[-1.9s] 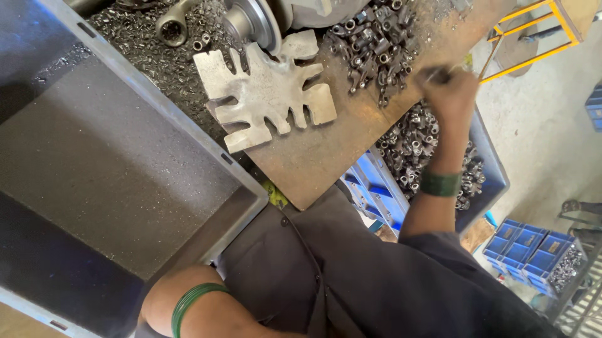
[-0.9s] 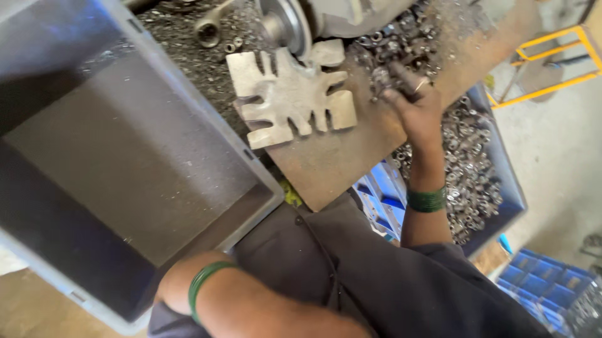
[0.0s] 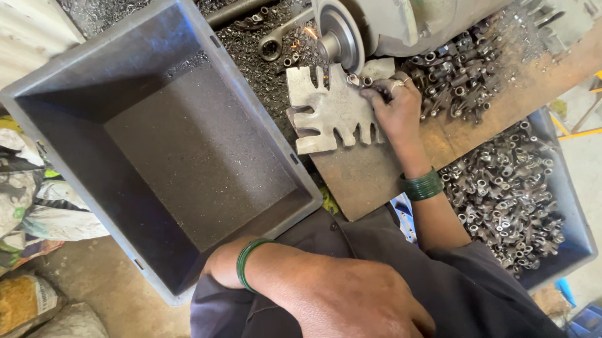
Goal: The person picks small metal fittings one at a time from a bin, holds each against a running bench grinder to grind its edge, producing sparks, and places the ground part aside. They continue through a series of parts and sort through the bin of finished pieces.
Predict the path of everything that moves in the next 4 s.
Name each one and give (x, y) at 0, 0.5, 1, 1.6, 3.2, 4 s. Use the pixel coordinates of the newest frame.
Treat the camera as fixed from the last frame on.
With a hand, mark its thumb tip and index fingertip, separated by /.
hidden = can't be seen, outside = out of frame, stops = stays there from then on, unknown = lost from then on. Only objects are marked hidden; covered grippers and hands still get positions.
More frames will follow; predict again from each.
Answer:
small metal fitting: (367, 83) (366, 80) (361, 81) (359, 93) (358, 83) (547, 136)
right hand: (365, 92)/(374, 85) (364, 89)/(374, 79) (360, 90)/(371, 81) (355, 103)/(367, 101) (355, 91)/(370, 90) (539, 147)/(547, 145)

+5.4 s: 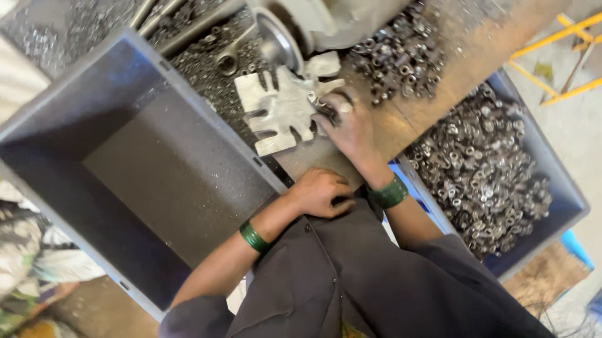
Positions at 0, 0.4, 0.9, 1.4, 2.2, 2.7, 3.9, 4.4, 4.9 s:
small metal fitting: (321, 104) (322, 94) (312, 69) (310, 69) (309, 85) (313, 76) hidden hidden hidden
small metal fitting: hidden hidden hidden hidden hidden hidden (419, 93) (311, 110) (305, 81)
left hand: (351, 206)/(344, 198) (355, 204)/(347, 197) (354, 200)/(345, 193) (351, 202)/(345, 194) (349, 203)/(343, 195) (347, 203)/(340, 195) (322, 206)/(318, 201) (333, 207)/(327, 200) (339, 204)/(334, 197)
right hand: (313, 116)/(326, 99) (318, 106)/(332, 97) (313, 79)/(322, 70) (308, 79)/(319, 70) (317, 94)/(322, 89) (311, 84)/(322, 79) (410, 88)/(422, 87) (313, 116)/(318, 105) (304, 92)/(315, 83)

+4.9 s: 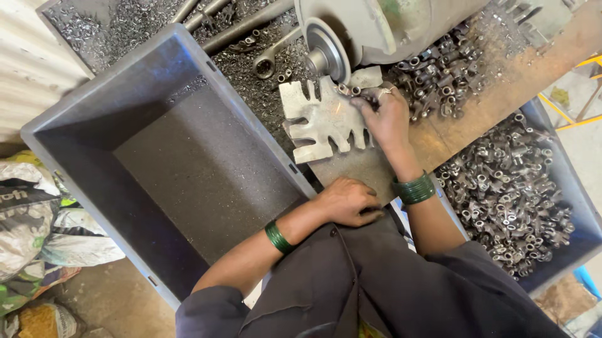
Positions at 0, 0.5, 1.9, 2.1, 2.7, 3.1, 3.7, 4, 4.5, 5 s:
small metal fitting: (356, 91) (355, 86) (351, 98) (350, 92) (497, 119) hidden hidden hidden hidden hidden
small metal fitting: hidden hidden hidden hidden hidden hidden (471, 122) (365, 122) (355, 109) (354, 95)
left hand: (379, 216)/(373, 209) (379, 217)/(374, 210) (375, 219)/(371, 211) (373, 219)/(370, 211) (368, 222)/(362, 215) (365, 222)/(360, 215) (360, 223)/(353, 217) (369, 223)/(361, 215) (377, 221)/(370, 214) (377, 221)/(373, 213)
right hand: (354, 102)/(365, 94) (353, 95)/(365, 86) (350, 105)/(361, 98) (349, 102)/(362, 98) (486, 119)/(498, 123) (430, 115)/(448, 114) (455, 124)/(469, 114) (368, 135)/(371, 109) (353, 121)/(362, 111) (352, 105)/(363, 98)

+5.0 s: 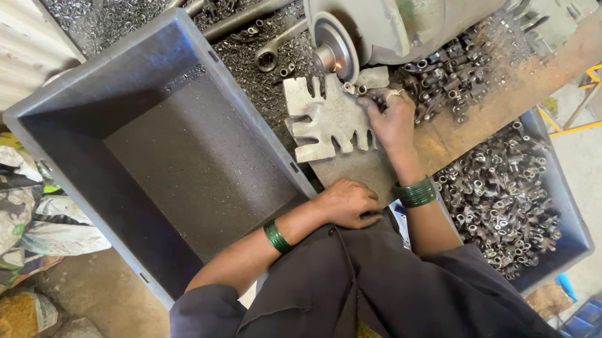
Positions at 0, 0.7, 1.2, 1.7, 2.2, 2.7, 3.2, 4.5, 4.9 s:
small metal fitting: (361, 90) (360, 88) (357, 96) (374, 111) hidden hidden hidden hidden hidden
small metal fitting: hidden hidden hidden hidden hidden (415, 117) (346, 119) (351, 96) (350, 95)
left hand: (379, 220)/(374, 212) (378, 222)/(372, 214) (372, 222)/(369, 213) (369, 222)/(360, 215) (367, 225)/(362, 217) (354, 214)/(348, 209) (354, 214)/(347, 209) (370, 222)/(362, 215) (369, 221)/(365, 213)
right hand: (359, 101)/(371, 94) (360, 95)/(366, 90) (356, 105)/(368, 103) (379, 120)/(385, 122) (449, 145)/(458, 139) (403, 116)/(414, 108) (333, 129)/(345, 113) (353, 105)/(360, 95) (349, 103)/(358, 95)

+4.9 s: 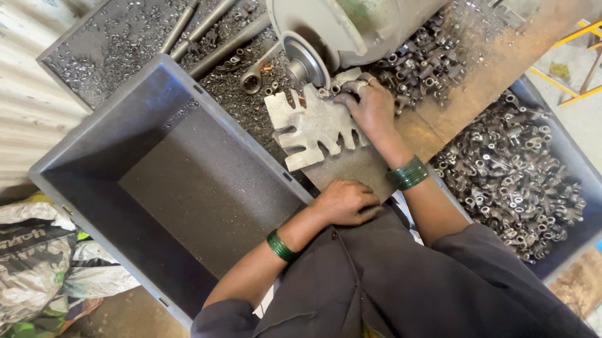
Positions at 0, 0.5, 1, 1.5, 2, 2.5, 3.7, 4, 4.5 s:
small metal fitting: (336, 91) (354, 92) (340, 107) (337, 99) (413, 117) hidden hidden hidden hidden
left hand: (378, 211)/(373, 204) (378, 210)/(372, 204) (378, 210)/(372, 205) (376, 213)/(368, 207) (369, 214)/(364, 209) (358, 201)/(359, 199) (265, 196)/(260, 204) (262, 201)/(258, 204) (280, 203)/(274, 207)
right hand: (336, 99)/(343, 89) (349, 99)/(362, 98) (345, 112)/(351, 103) (336, 108)/(349, 103) (398, 115)/(406, 108) outside/(601, 174) (509, 197)/(517, 189) (574, 219)/(583, 222) (515, 126)/(533, 108)

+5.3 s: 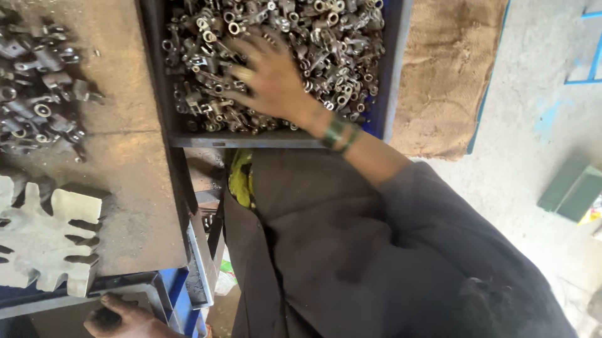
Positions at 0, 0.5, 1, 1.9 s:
left hand: (110, 300)/(116, 308) (106, 301)/(103, 306) (107, 299)/(105, 307) (112, 296)/(103, 302)
right hand: (226, 93)/(230, 66) (277, 116)/(264, 93) (325, 121)/(310, 112) (274, 37)/(280, 15)

